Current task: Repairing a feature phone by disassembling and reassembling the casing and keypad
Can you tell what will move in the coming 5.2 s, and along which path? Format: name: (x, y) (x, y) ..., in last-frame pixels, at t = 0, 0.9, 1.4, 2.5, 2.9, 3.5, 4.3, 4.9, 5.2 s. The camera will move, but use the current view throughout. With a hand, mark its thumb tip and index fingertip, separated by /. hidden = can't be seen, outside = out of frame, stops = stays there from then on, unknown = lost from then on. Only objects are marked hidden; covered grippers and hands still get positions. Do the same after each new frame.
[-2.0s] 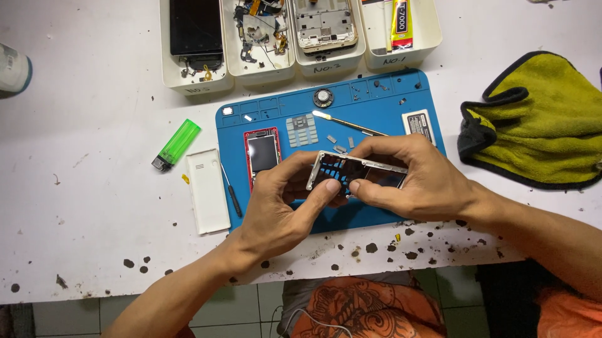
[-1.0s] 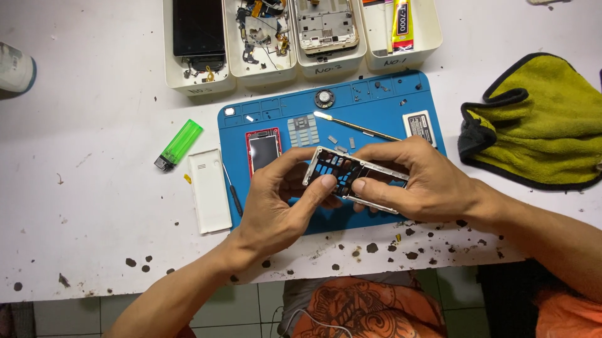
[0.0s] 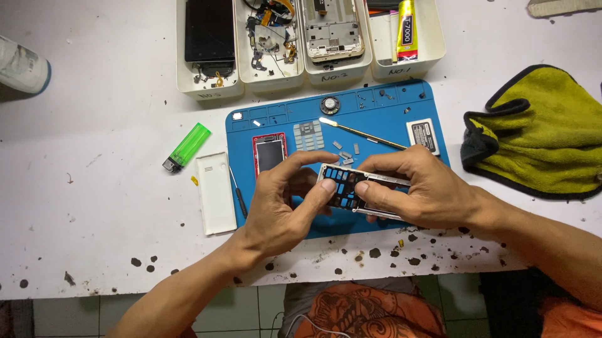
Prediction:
left hand: (332, 184)/(338, 162) (330, 184)/(342, 170) (329, 185)/(335, 172) (340, 194)/(341, 184) (341, 196)/(342, 189) (326, 178)/(329, 177) (315, 172)/(329, 171) (335, 194)/(346, 181) (338, 197)/(347, 188)
right hand: (358, 189)/(347, 192) (368, 181)/(350, 185) (371, 189)/(348, 175) (363, 187)/(361, 189) (358, 191)/(355, 196) (361, 229)/(346, 153) (353, 220)/(346, 161) (351, 191)/(351, 180) (349, 197)/(356, 187)

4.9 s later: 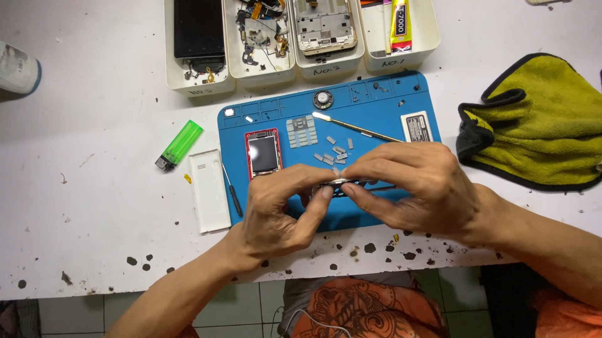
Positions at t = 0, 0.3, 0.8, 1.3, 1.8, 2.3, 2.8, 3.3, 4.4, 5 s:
white and black phone front casing: (360, 186) (362, 190) (361, 194) (352, 174) (358, 175) (356, 144) (262, 98) (244, 100) (300, 108) (301, 115)
grey rubber keypad membrane: (301, 131) (301, 131) (301, 131) (301, 131) (301, 131) (301, 131) (301, 131) (300, 133) (329, 128) (324, 140)
left hand: (328, 189)/(339, 176) (331, 193)/(340, 183) (334, 195)/(341, 184) (315, 167)/(324, 161) (320, 202)/(323, 189) (296, 164)/(298, 143) (260, 134)/(257, 115) (245, 143)/(246, 97) (292, 131)/(296, 107) (298, 143)/(297, 118)
right hand: (344, 186)/(344, 175) (341, 192)/(348, 182) (340, 193)/(349, 188) (360, 192)/(344, 168) (361, 184)/(347, 169) (367, 159)/(363, 126) (313, 113)/(298, 94) (311, 141)/(298, 119) (333, 131)/(322, 105) (335, 135)/(320, 112)

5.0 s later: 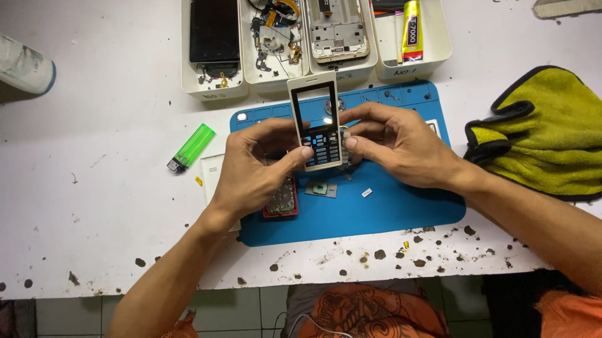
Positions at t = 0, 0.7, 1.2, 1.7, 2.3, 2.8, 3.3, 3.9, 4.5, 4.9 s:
white and black phone front casing: (316, 122) (309, 120) (315, 121) (304, 112) (317, 121) (322, 121) (326, 123) stops
grey rubber keypad membrane: (337, 146) (341, 143) (336, 148) (349, 127) (336, 147) (334, 149) stops
left hand: (312, 149)/(312, 125) (302, 147)/(303, 120) (307, 157)/(311, 123) (297, 145)/(298, 110) (305, 151)/(308, 121) (310, 153)/(311, 124) (310, 157)/(314, 126) (310, 159)/(313, 126) (313, 158)/(314, 129) (314, 159)/(315, 131)
right hand: (348, 142)/(334, 119) (353, 135)/(344, 123) (348, 139)/(341, 124) (363, 114)/(363, 100) (349, 134)/(341, 122) (348, 140)/(338, 126) (348, 139)/(339, 126) (349, 150)/(341, 127) stops

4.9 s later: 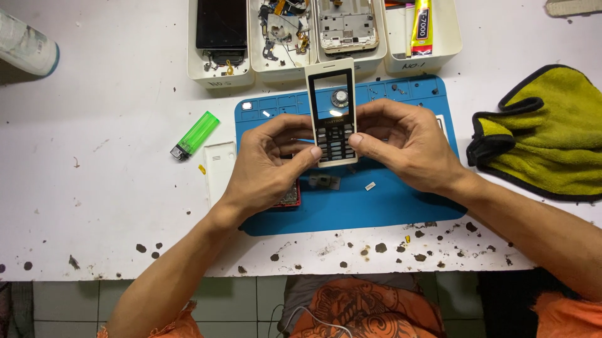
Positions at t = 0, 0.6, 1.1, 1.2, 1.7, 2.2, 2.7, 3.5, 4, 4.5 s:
left hand: (318, 148)/(321, 121) (320, 149)/(321, 122) (321, 148)/(324, 125) (321, 149)/(325, 127) (317, 149)/(314, 108) (322, 148)/(326, 128) (322, 142)/(329, 128) (317, 142)/(309, 105) (318, 146)/(310, 115) (318, 142)/(306, 106)
right hand: (354, 140)/(347, 116) (351, 139)/(347, 109) (353, 140)/(350, 110) (354, 138)/(350, 111) (352, 140)/(348, 123) (353, 141)/(348, 117) (352, 139)/(346, 117) (351, 140)/(348, 111) (353, 134)/(352, 111) (353, 138)/(351, 104)

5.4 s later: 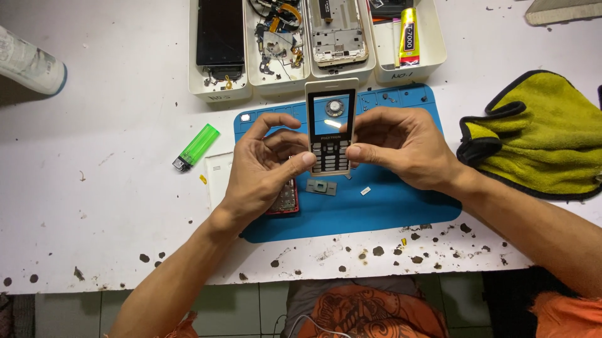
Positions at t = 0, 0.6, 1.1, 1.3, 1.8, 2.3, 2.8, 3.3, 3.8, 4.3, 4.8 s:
white and black phone front casing: (330, 131) (335, 135) (340, 160) (337, 166) (333, 167) (335, 182) (335, 190) (331, 179) (335, 150) (326, 140) (318, 131)
grey rubber keypad membrane: (329, 157) (332, 153) (328, 141) (327, 141) (327, 146) (331, 159) (331, 169) (332, 168) (334, 157) (330, 163) (327, 158)
left hand: (314, 158)/(301, 124) (316, 157)/(307, 134) (309, 151)/(306, 134) (315, 154)/(304, 135) (317, 155)/(317, 132) (320, 163)/(324, 146) (323, 161)/(327, 152) (323, 162)/(327, 146) (298, 140)/(317, 157) (310, 156)/(313, 144) (310, 154)/(302, 131)
right hand: (349, 151)/(344, 131) (347, 143)/(340, 136) (354, 148)/(345, 136) (358, 149)/(345, 142) (345, 157)/(338, 132) (345, 155)/(336, 148) (342, 153)/(332, 154) (344, 157)/(334, 152) (353, 169)/(349, 158) (351, 170)/(338, 171) (351, 152)/(341, 118)

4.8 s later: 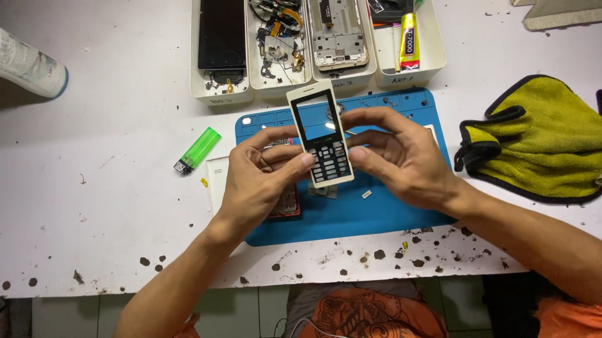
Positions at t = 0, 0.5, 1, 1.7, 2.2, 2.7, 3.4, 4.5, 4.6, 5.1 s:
white and black phone front casing: (321, 135) (328, 138) (329, 140) (326, 132) (326, 136) (309, 148) (280, 165) (278, 175) stops
grey rubber keypad membrane: (329, 161) (334, 166) (334, 168) (326, 164) (328, 167) (308, 176) (281, 189) (281, 198) stops
left hand: (312, 158)/(305, 135) (318, 163)/(310, 139) (314, 165)/(311, 145) (309, 165)/(312, 155) (311, 171)/(316, 156) (293, 178)/(284, 143) (265, 193)/(261, 155) (269, 203)/(261, 160) (270, 203)/(262, 165) (268, 202)/(262, 167)
right hand: (353, 156)/(344, 122) (351, 156)/(345, 121) (352, 161)/(348, 130) (346, 160)/(346, 133) (348, 158)/(346, 133) (326, 172)/(318, 140) (293, 172)/(289, 164) (293, 183)/(283, 133) stops

